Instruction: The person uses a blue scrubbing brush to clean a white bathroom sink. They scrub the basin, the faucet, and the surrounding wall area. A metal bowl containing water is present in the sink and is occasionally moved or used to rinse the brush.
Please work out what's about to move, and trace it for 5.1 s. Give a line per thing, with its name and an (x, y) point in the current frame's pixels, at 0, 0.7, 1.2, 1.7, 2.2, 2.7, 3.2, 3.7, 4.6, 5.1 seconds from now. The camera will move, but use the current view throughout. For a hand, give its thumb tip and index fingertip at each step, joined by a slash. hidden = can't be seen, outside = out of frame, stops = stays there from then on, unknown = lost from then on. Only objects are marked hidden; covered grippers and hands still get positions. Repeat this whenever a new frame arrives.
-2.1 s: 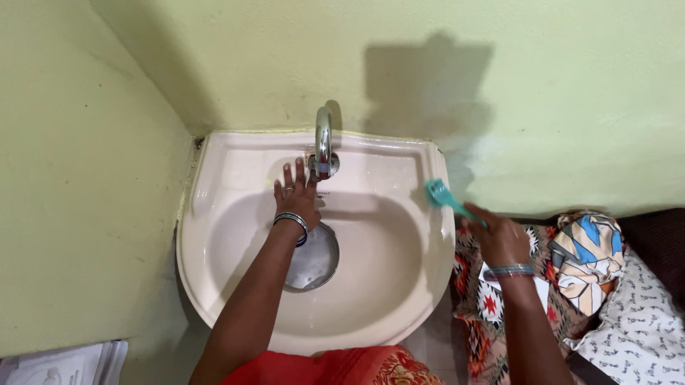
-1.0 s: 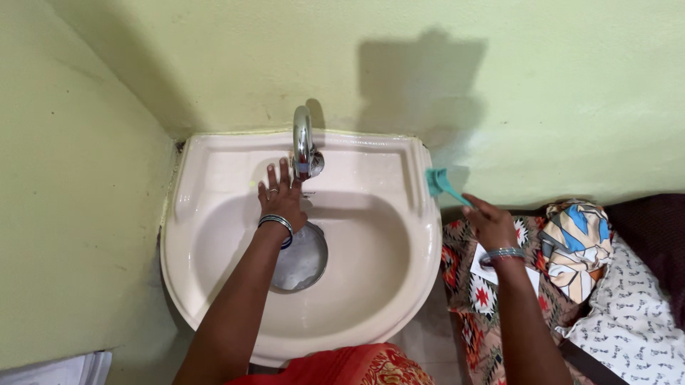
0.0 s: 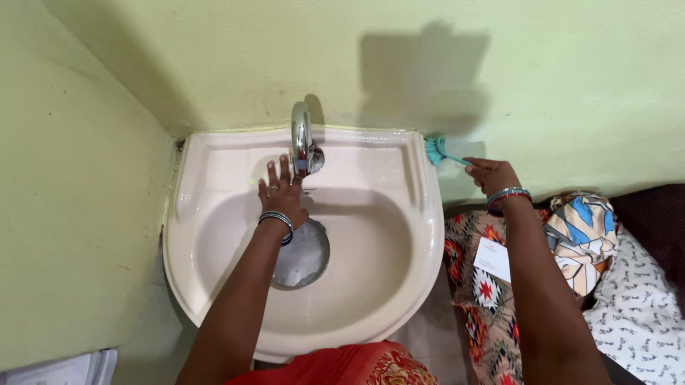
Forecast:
turquoise scrubbing brush: (449, 157) (463, 269) (446, 227) (431, 313) (450, 299) (444, 332) (401, 380) outside (172, 319) (167, 255)
left hand: (302, 214)/(299, 166) (307, 219)/(300, 170) (362, 317)/(364, 276) (352, 363)/(356, 315) (355, 369)/(347, 330) (347, 366)/(330, 338) (290, 353)/(283, 334) (254, 344)/(244, 316) (212, 345)/(177, 328) (231, 356)/(194, 331)
right hand: (468, 168)/(465, 160) (482, 299)/(480, 277) (460, 255)/(456, 227) (450, 354)/(447, 319) (452, 336)/(460, 299) (451, 362)/(451, 329) outside/(408, 378) outside (203, 320)/(178, 308) (184, 258)/(172, 246)

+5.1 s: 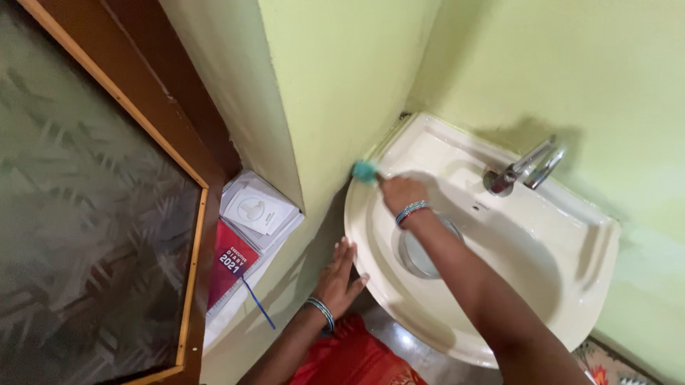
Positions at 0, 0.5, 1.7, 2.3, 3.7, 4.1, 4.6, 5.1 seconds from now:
turquoise scrubbing brush: (372, 175) (369, 216) (432, 144) (409, 143) (481, 180) (428, 142) (476, 167) (444, 146)
left hand: (366, 278)/(351, 240) (373, 269)/(347, 231) (373, 218)/(369, 177) stops
right hand: (384, 185)/(377, 172) (384, 225)/(375, 210) (435, 154)/(437, 139) (415, 165)/(413, 147) (471, 200)/(486, 180) (422, 156)/(431, 139) (469, 195)/(479, 167) (451, 173)/(448, 146)

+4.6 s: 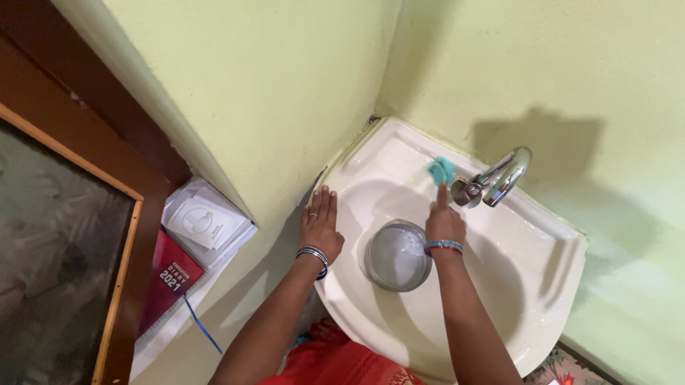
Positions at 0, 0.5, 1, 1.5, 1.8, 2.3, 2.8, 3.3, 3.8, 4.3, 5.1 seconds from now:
turquoise scrubbing brush: (442, 180) (410, 156) (445, 181) (395, 169) (446, 199) (499, 225) (502, 232) (501, 228) (505, 220) (491, 223) (482, 224)
left hand: (336, 233)/(331, 191) (336, 234)/(331, 191) (336, 235)/(332, 192) (338, 233)/(334, 191) (336, 235)/(333, 193) (335, 237)/(333, 193) (333, 238)/(332, 195) (333, 241)/(331, 198) (334, 244)/(331, 201) (342, 247)/(332, 205) (387, 277)/(379, 238)
right hand: (434, 208)/(445, 179) (417, 185)/(415, 157) (437, 216)/(452, 182) (391, 197)/(401, 172) (444, 230)/(452, 203) (491, 252)/(502, 226) (501, 256)/(507, 236) (497, 249)/(504, 233) (511, 241)/(508, 227) (500, 243)/(497, 229) (486, 246)/(489, 229)

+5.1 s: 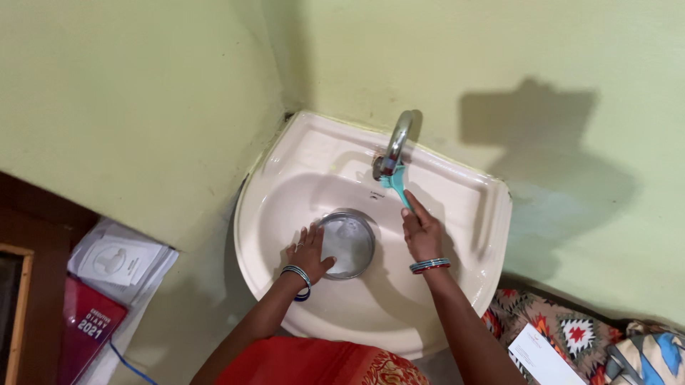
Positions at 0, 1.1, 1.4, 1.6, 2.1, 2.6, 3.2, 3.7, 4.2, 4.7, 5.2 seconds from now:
turquoise scrubbing brush: (399, 188) (424, 178) (400, 198) (429, 190) (419, 176) (458, 208) (380, 188) (370, 173) (457, 195) (442, 186) (475, 238)
left hand: (334, 261)/(320, 226) (321, 269)/(313, 242) (320, 269)/(313, 242) (320, 268)/(313, 242) (318, 270)/(312, 245) stops
right hand: (406, 209)/(408, 191) (432, 195)/(431, 183) (412, 212)/(412, 197) (436, 205)/(437, 192) (431, 188)/(427, 174) (465, 223)/(464, 209) (384, 207)/(391, 197) (372, 190)/(379, 184) (460, 211)/(465, 198) (449, 201)/(449, 186) (486, 249)/(484, 237)

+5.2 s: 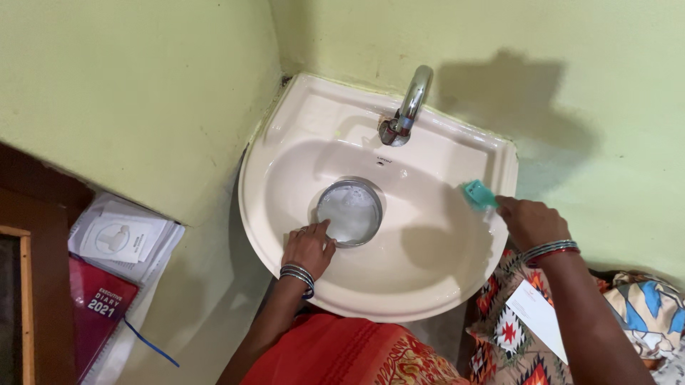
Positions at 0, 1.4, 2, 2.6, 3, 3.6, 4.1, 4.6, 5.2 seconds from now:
turquoise scrubbing brush: (489, 200) (424, 113) (452, 160) (371, 168) (363, 154) (316, 119) (367, 136) (311, 112) (304, 153)
right hand: (501, 210)/(497, 199) (433, 122)/(433, 110) (456, 175)/(458, 161) (381, 190)/(382, 158) (357, 167)/(351, 166) (308, 126)/(303, 126) (360, 150)/(373, 131) (308, 121)/(311, 104) (315, 170)/(310, 152)

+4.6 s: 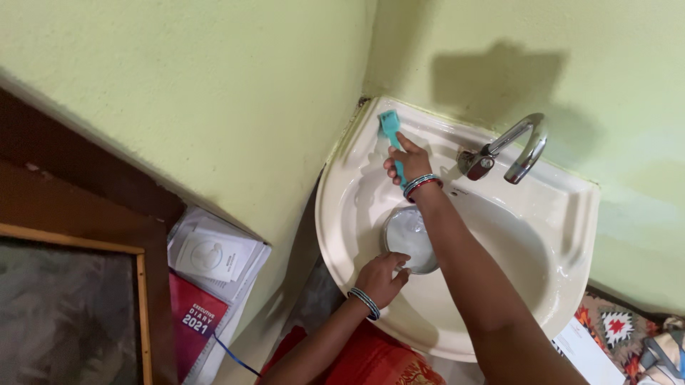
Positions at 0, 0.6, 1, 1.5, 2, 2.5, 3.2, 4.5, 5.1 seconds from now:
turquoise scrubbing brush: (395, 142) (390, 187) (403, 176) (426, 144) (403, 138) (386, 223) (404, 250) (417, 160) (425, 145)
left hand: (406, 272)/(406, 258) (408, 277)/(407, 264) (408, 275)/(408, 263) (408, 269)/(406, 261) (406, 269)/(406, 265) (403, 272)/(402, 267) (411, 248)/(410, 254) (413, 155)/(421, 158) (399, 245)/(392, 231)
right hand: (393, 152)/(394, 133) (400, 207)/(395, 186) (407, 194)/(408, 173) (427, 163)/(433, 144) (403, 153)/(406, 135) (395, 239)/(389, 218) (417, 263)/(409, 262) (424, 159)/(426, 157) (429, 153)/(427, 143)

